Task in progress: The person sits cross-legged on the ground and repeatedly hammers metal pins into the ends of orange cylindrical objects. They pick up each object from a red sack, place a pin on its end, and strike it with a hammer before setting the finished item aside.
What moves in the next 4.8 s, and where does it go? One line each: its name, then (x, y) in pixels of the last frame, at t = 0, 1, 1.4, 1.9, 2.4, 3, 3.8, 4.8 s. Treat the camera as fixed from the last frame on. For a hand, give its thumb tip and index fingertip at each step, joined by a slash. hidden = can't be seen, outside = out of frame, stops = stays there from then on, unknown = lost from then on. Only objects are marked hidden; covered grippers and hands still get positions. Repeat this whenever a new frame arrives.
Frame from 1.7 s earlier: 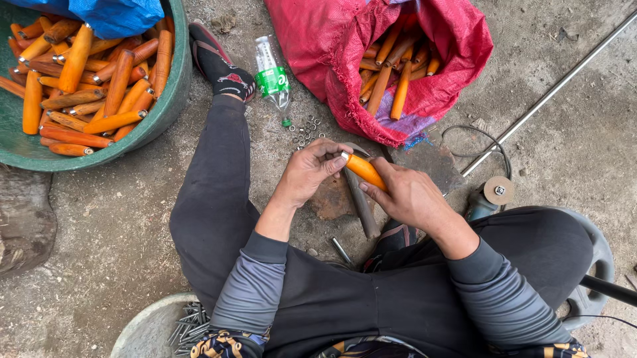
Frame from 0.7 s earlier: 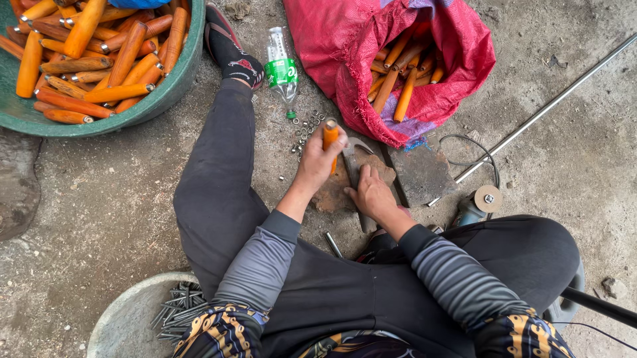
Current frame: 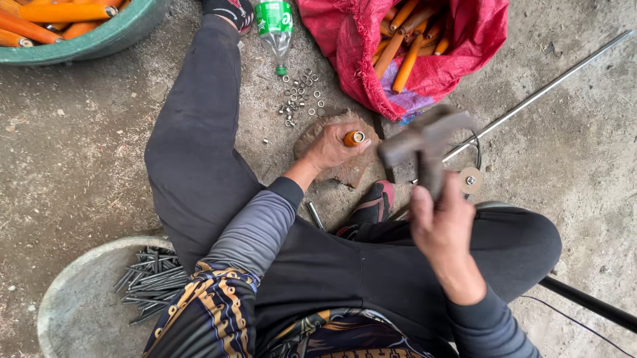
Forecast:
claw hammer: (428, 159) (398, 157) (401, 156) (422, 155) (430, 143) (410, 160) (437, 152) (395, 147)
small metal ring: (358, 136) (360, 139) (361, 138) (362, 137) (362, 129) (364, 121) (365, 128) hidden
left hand: (366, 145)/(357, 141) (366, 156)/(368, 139) (367, 151)/(371, 135) (368, 142)/(358, 136) (368, 140)/(363, 135) (371, 136)/(360, 117) (373, 140)/(367, 136) (369, 146)/(364, 139)
right hand: (411, 181)/(427, 176) (382, 178)/(400, 178) (389, 182)/(408, 182) (407, 177)/(417, 177) (418, 177)/(430, 172) (404, 169)/(404, 181) (420, 176)/(425, 181) (393, 173)/(409, 178)

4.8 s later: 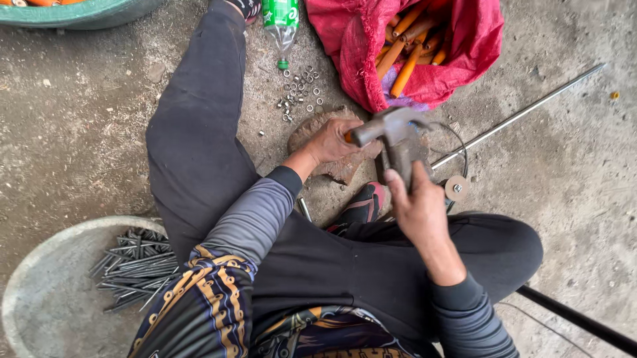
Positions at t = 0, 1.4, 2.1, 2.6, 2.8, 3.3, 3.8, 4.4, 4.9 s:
claw hammer: (397, 149) (409, 158) (431, 148) (395, 147) (388, 150) (395, 145) (367, 154) (345, 163) (352, 167)
orange wooden handle: (349, 137) (422, 141) (363, 131) (355, 134) (358, 137) (358, 123) (387, 106) (393, 103) (228, 31)
small metal ring: hidden (471, 90) (374, 127) hidden hidden hidden (421, 34) (438, 11) hidden
left hand: (364, 148)/(360, 141) (352, 98)/(371, 108) (370, 139)/(358, 137) (371, 141)/(370, 132) (369, 143)/(372, 125) (364, 133)/(361, 124) (340, 84)/(353, 85) (323, 70)/(355, 83) (188, 15)/(209, 21)
right hand: (390, 175)/(405, 181) (402, 157)/(389, 172) (412, 173)/(414, 182) (383, 170)/(396, 178) (381, 168)/(392, 178) (387, 164)/(388, 173) (354, 157)/(360, 172) (340, 176)/(354, 175) (343, 178)/(359, 175)

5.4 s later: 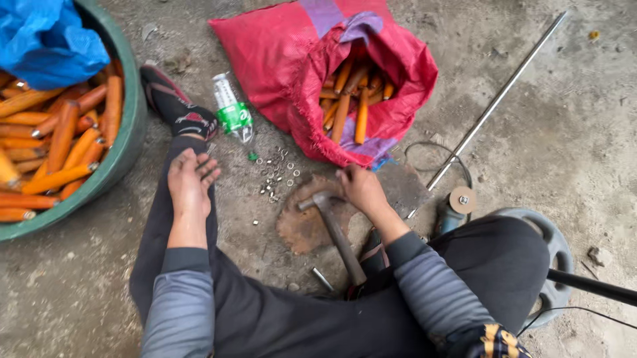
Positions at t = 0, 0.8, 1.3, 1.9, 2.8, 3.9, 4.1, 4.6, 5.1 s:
claw hammer: (334, 229) (334, 229) (334, 229) (334, 229) (334, 229) (350, 208) (339, 215) (343, 213) (344, 216)
orange wooden handle: (361, 117) (357, 128) (343, 209) (323, 206) (316, 210) (316, 204) (320, 202) hidden hidden
small metal ring: hidden hidden hidden (273, 170) (294, 187) hidden hidden hidden hidden
left hand: (190, 154)/(192, 150) (258, 194)/(256, 184) (269, 194)/(273, 182) (266, 176)/(273, 169) (302, 203)/(302, 183) (336, 205)/(332, 193) stops
right hand: (339, 171)/(348, 174) (353, 126)/(353, 133) (338, 213)/(336, 211) (322, 223)/(325, 210) (317, 231)/(320, 208) (345, 229)/(364, 228) (342, 233)/(360, 233) (344, 230)/(364, 230) (346, 234)/(363, 228)

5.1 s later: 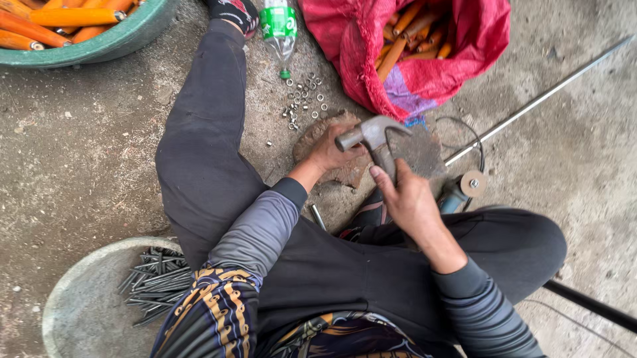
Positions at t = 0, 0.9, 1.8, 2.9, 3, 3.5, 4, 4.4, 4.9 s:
claw hammer: (381, 154) (379, 161) (451, 155) (385, 155) (385, 152) (370, 159) (335, 156) (345, 165) (342, 189)
orange wooden handle: hidden (349, 148) (364, 136) hidden hidden (349, 120) (227, 57) outside outside
small metal ring: hidden hidden (372, 134) hidden hidden (366, 72) (168, 35) hidden hidden
left hand: (367, 150)/(367, 131) (368, 150)/(367, 131) (380, 145)/(363, 139) (372, 145)/(365, 126) (366, 137)/(359, 119) (350, 96)/(351, 97) (181, 34)/(202, 35) (164, 20)/(179, 29) (294, 107)/(294, 93)
right hand: (378, 172)/(394, 173) (370, 172)/(379, 178) (427, 175)/(426, 179) (374, 166)/(388, 166) (379, 160)/(386, 165) (359, 147)/(358, 163) (330, 164)/(344, 155) (332, 157)/(346, 149) (383, 106)/(386, 107)

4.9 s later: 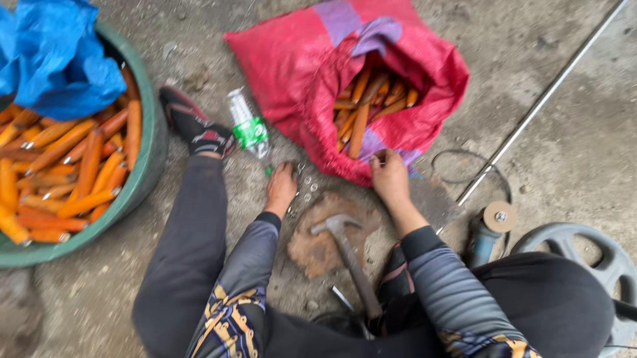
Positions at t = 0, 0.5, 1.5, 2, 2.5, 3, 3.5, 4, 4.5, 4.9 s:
claw hammer: (349, 257) (349, 257) (349, 257) (349, 257) (349, 257) (367, 223) (392, 234) (378, 218) (371, 218) (362, 227)
orange-brown wooden handle: (358, 130) (353, 127) (314, 259) (326, 261) (292, 259) (304, 220) (320, 225) (325, 220) (327, 221) (328, 228)
small metal ring: hidden hidden (283, 204) (291, 214) (271, 207) (313, 197) (338, 201) (341, 200) (344, 205) (346, 208)
left hand: (296, 174)/(293, 162) (293, 172)/(286, 163) (274, 212)/(280, 200) (286, 221)/(291, 209) (291, 229)/(299, 202) (334, 197)/(326, 204) (353, 207)/(348, 206) (355, 209)/(352, 198) stops
right hand: (373, 156)/(378, 156) (343, 137)/(354, 137) (326, 254)/(331, 229) (336, 261)/(339, 230) (307, 252)/(311, 223) (356, 223)/(362, 223) (375, 259)/(389, 252) (370, 255)/(391, 253) (367, 250)/(387, 247) (360, 250)/(382, 242)

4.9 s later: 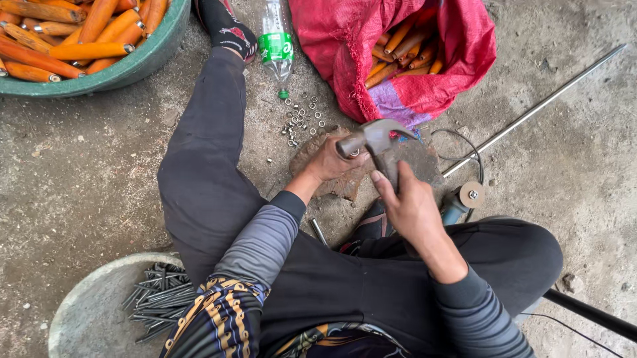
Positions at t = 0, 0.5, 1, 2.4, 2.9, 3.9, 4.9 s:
claw hammer: (383, 159) (390, 160) (386, 161) (398, 162) (392, 151) (372, 155) (385, 185)
orange-brown wooden handle: (351, 154) hidden hidden (350, 133) (348, 141) hidden (349, 128)
small metal ring: (354, 152) hidden hidden (353, 125) hidden hidden (352, 88)
left hand: (365, 159)/(363, 146) (364, 159)/(361, 151) (364, 159)/(363, 146) (363, 140)/(360, 133) (361, 150)/(362, 137) (366, 151)/(370, 132) (357, 119)/(356, 109)
right hand: (379, 178)/(396, 178) (381, 180)/(396, 182) (376, 178)/(393, 183) (389, 165)/(400, 161) (381, 171)/(395, 174) (362, 166)/(381, 161) (373, 157)/(373, 173)

